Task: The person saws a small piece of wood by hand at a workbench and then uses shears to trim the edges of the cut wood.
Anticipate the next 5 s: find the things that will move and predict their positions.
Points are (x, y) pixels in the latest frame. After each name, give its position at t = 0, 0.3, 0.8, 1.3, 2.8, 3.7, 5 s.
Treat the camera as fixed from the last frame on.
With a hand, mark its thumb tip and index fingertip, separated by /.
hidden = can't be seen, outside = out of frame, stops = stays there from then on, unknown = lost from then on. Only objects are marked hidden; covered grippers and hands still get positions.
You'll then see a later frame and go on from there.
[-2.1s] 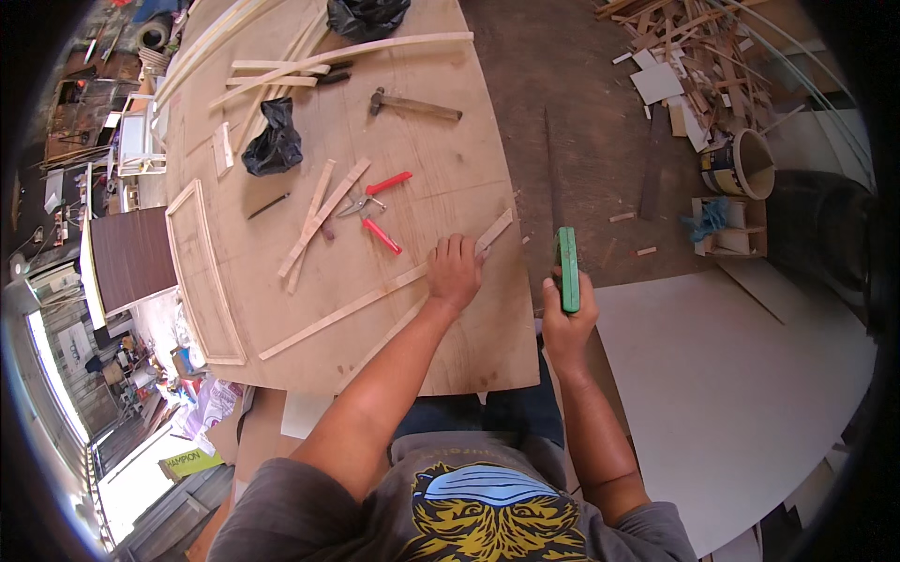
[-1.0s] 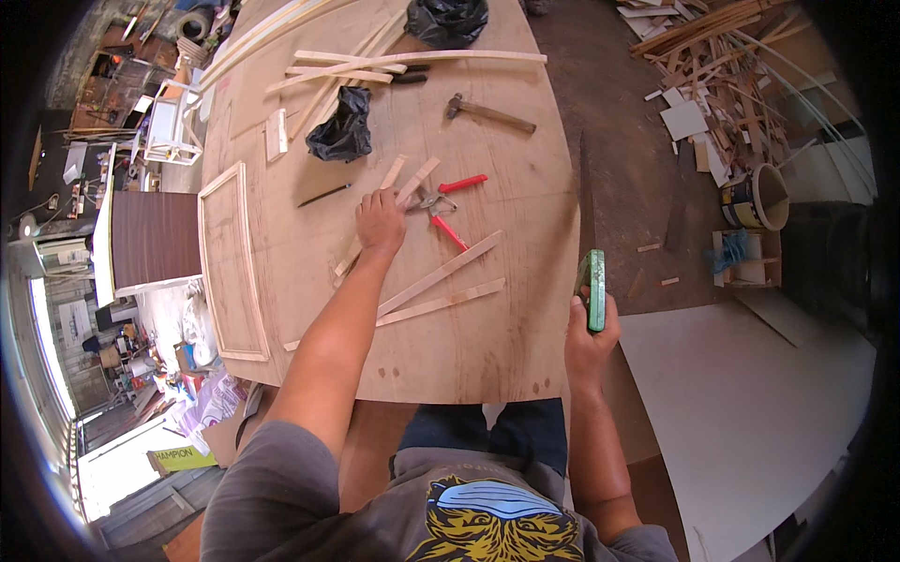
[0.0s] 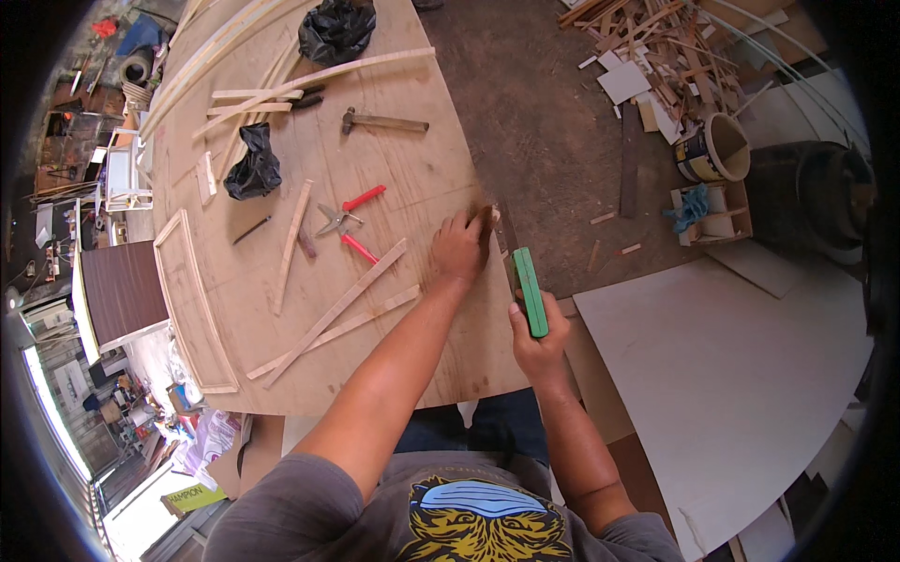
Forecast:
hand saw with green handle: (517, 250) (513, 251) (511, 253) (507, 245) (506, 229) (507, 239) (506, 222)
right hand: (514, 306)/(522, 293) (510, 308)/(519, 293) (510, 305)/(515, 295) (502, 298)/(510, 288) (512, 282)/(517, 277) stops

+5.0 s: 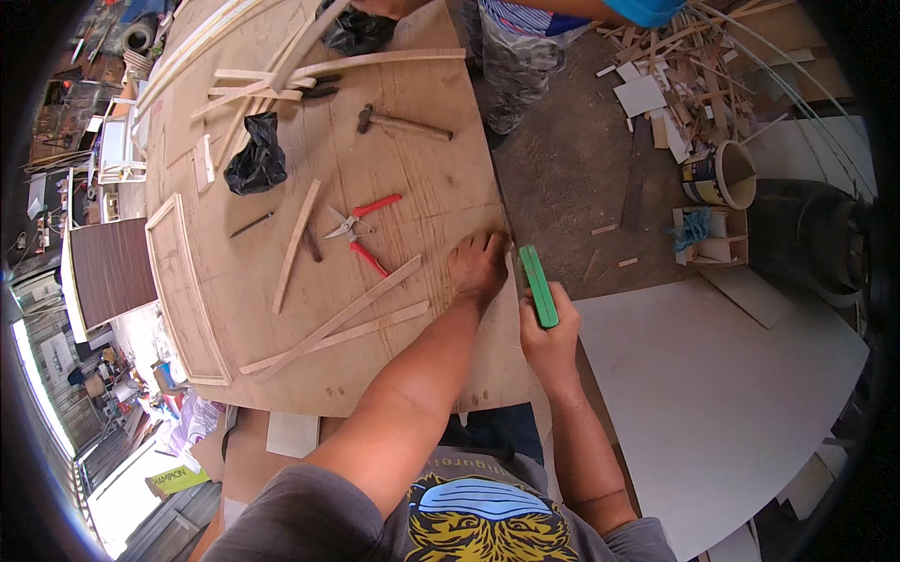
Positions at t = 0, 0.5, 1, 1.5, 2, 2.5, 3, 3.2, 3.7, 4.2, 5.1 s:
hand saw with green handle: (525, 250) (521, 249) (525, 262) (520, 251) (519, 238) (521, 260) (552, 254) (543, 254) (562, 257) (560, 267) (543, 268)
short wooden strip: (477, 284) (475, 285) (476, 286) (474, 285) (476, 285) (475, 286) (475, 285) (471, 291) (466, 287) (474, 274) (433, 312)
left hand: (499, 248)/(501, 238) (497, 252)/(500, 239) (496, 255)/(498, 242) (498, 253)/(499, 239) (499, 255)/(500, 241) (494, 254)/(496, 237) (499, 247)/(494, 234) (503, 250)/(493, 237) (489, 221)/(480, 210) (429, 219)/(427, 214) (375, 315)/(380, 322)
right hand: (528, 310)/(534, 305) (524, 303)/(531, 298) (525, 317)/(533, 312) (521, 307)/(530, 302) (520, 291)/(528, 288) (522, 309)/(528, 303) (546, 305)/(555, 300) (540, 305)/(550, 297) (553, 309)/(560, 301) (550, 318)/(557, 311) (543, 313)/(548, 309)

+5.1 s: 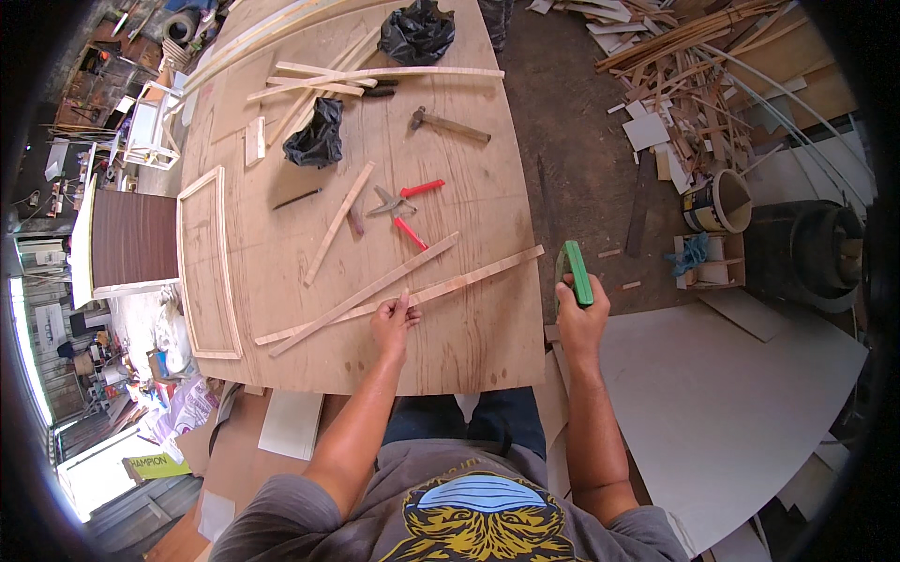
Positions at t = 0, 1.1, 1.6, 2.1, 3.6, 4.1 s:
short wooden strip: (468, 278) (491, 285) (492, 285) (491, 272) stops
left hand: (404, 294)/(406, 303) (431, 325)/(421, 335) (428, 320)/(407, 326) (518, 254)/(519, 235) (520, 246)/(520, 241) (518, 254)/(517, 249)
right hand: (565, 284)/(569, 281) (569, 293)/(574, 290) (558, 288)/(562, 284) (557, 290)/(561, 287) (547, 301)/(553, 292) (549, 301)/(555, 295)

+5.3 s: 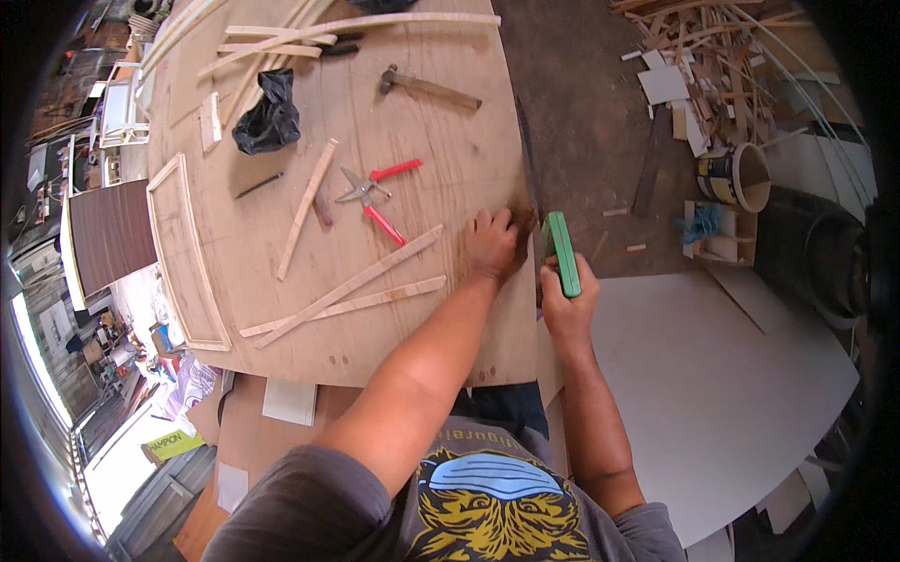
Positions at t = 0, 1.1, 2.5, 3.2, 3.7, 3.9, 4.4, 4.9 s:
hand saw with green handle: (551, 216) (547, 222) (569, 242) (537, 239) (533, 244) (532, 248) (546, 262) (561, 266)
short wooden strip: (488, 261) (488, 261) (478, 261) (394, 251) (363, 213) (365, 215) (382, 222) (374, 228)
short wooden strip: (305, 208) (305, 208) (305, 208) (305, 208) (307, 208) (310, 207) (335, 182) (490, 274)
left hand: (519, 234)/(518, 228) (519, 230)/(528, 216) (521, 230)/(519, 213) (438, 222)/(441, 208) (328, 198)/(315, 183) (327, 196)/(322, 179) (346, 181)/(345, 159) (503, 269)/(503, 250)
right hand: (548, 271)/(551, 269) (544, 283)/(547, 280) (558, 294)/(564, 290) (522, 293)/(529, 287) (511, 296)/(519, 289) (508, 298)/(516, 294) (525, 313)/(534, 304) (543, 320)/(551, 311)

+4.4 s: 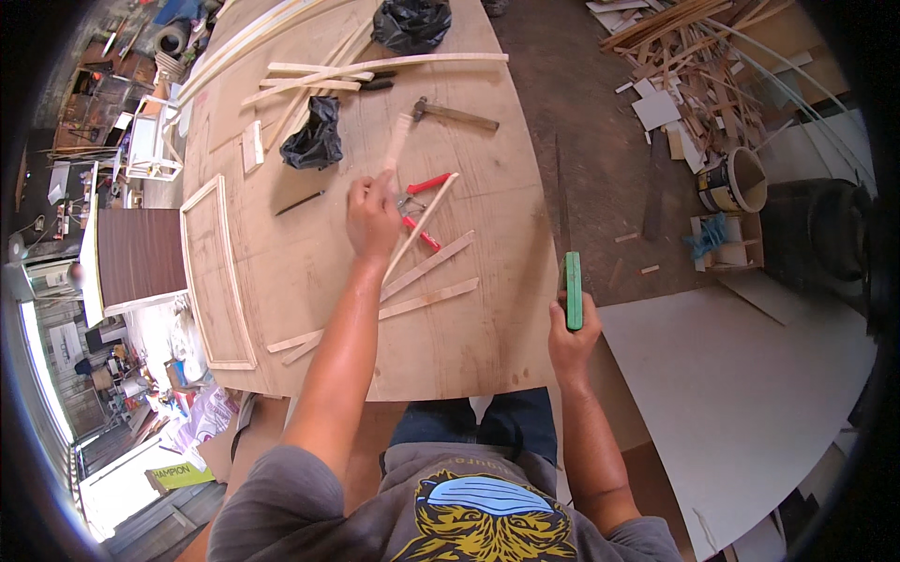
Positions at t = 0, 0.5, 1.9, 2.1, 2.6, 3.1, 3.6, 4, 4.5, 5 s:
hand saw with green handle: (570, 253) (583, 257) (576, 252) (574, 240) (569, 230) (564, 215) (567, 223) (564, 214) (562, 215) (567, 226)
short wooden strip: (381, 185) (519, 276) (524, 269) stops
left hand: (387, 192)/(387, 171) (531, 275)/(529, 257) (537, 238)/(543, 222) (539, 239)/(545, 222) stops
right hand: (556, 303)/(564, 295) (573, 309)/(579, 300) (579, 305)/(581, 297) (579, 293)/(580, 286) (575, 283)/(577, 276) (573, 264)/(576, 258) (576, 275)/(580, 271) (573, 263)/(578, 260) (572, 267)/(575, 260) (576, 280)/(579, 269)

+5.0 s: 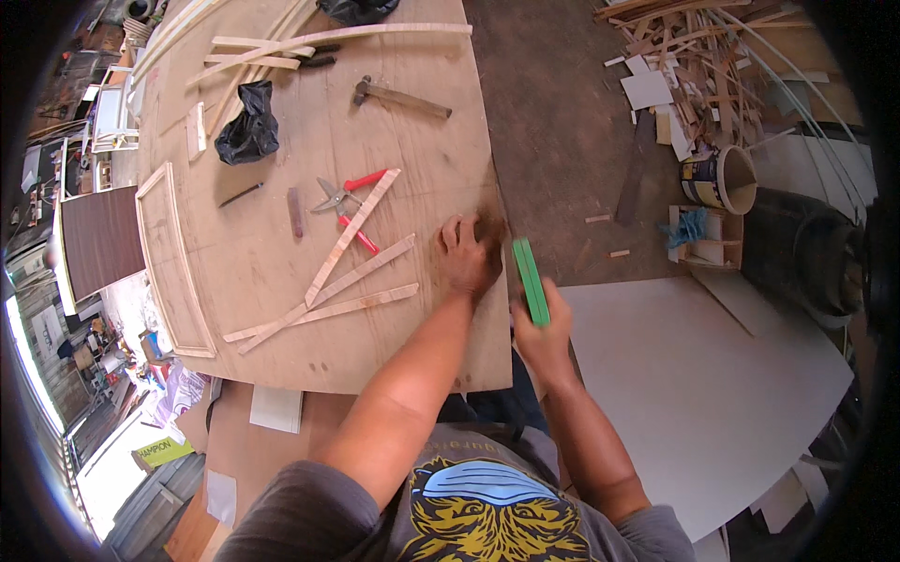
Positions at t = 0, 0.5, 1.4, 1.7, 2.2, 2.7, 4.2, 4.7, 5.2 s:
hand saw with green handle: (517, 240) (521, 255) (515, 243) (543, 280) (557, 286) (561, 285) (526, 290) (517, 287) (517, 290)
short wooden strip: (470, 270) (469, 273) (466, 268) (467, 271) (456, 277) (433, 228) (452, 269) stops
left hand: (496, 241)/(500, 226) (493, 243)/(498, 227) (490, 245)/(491, 232) (496, 243)/(501, 224) (486, 216)/(476, 201) (367, 211)/(354, 218) (492, 245)/(496, 225) (485, 240)/(489, 227) (484, 245)/(491, 232)
right hand: (520, 303)/(525, 290) (525, 307)/(527, 294) (521, 295)/(523, 287) (533, 331)/(538, 320) (533, 341)/(542, 328) (537, 341)/(545, 329) (509, 340)/(517, 338) stops

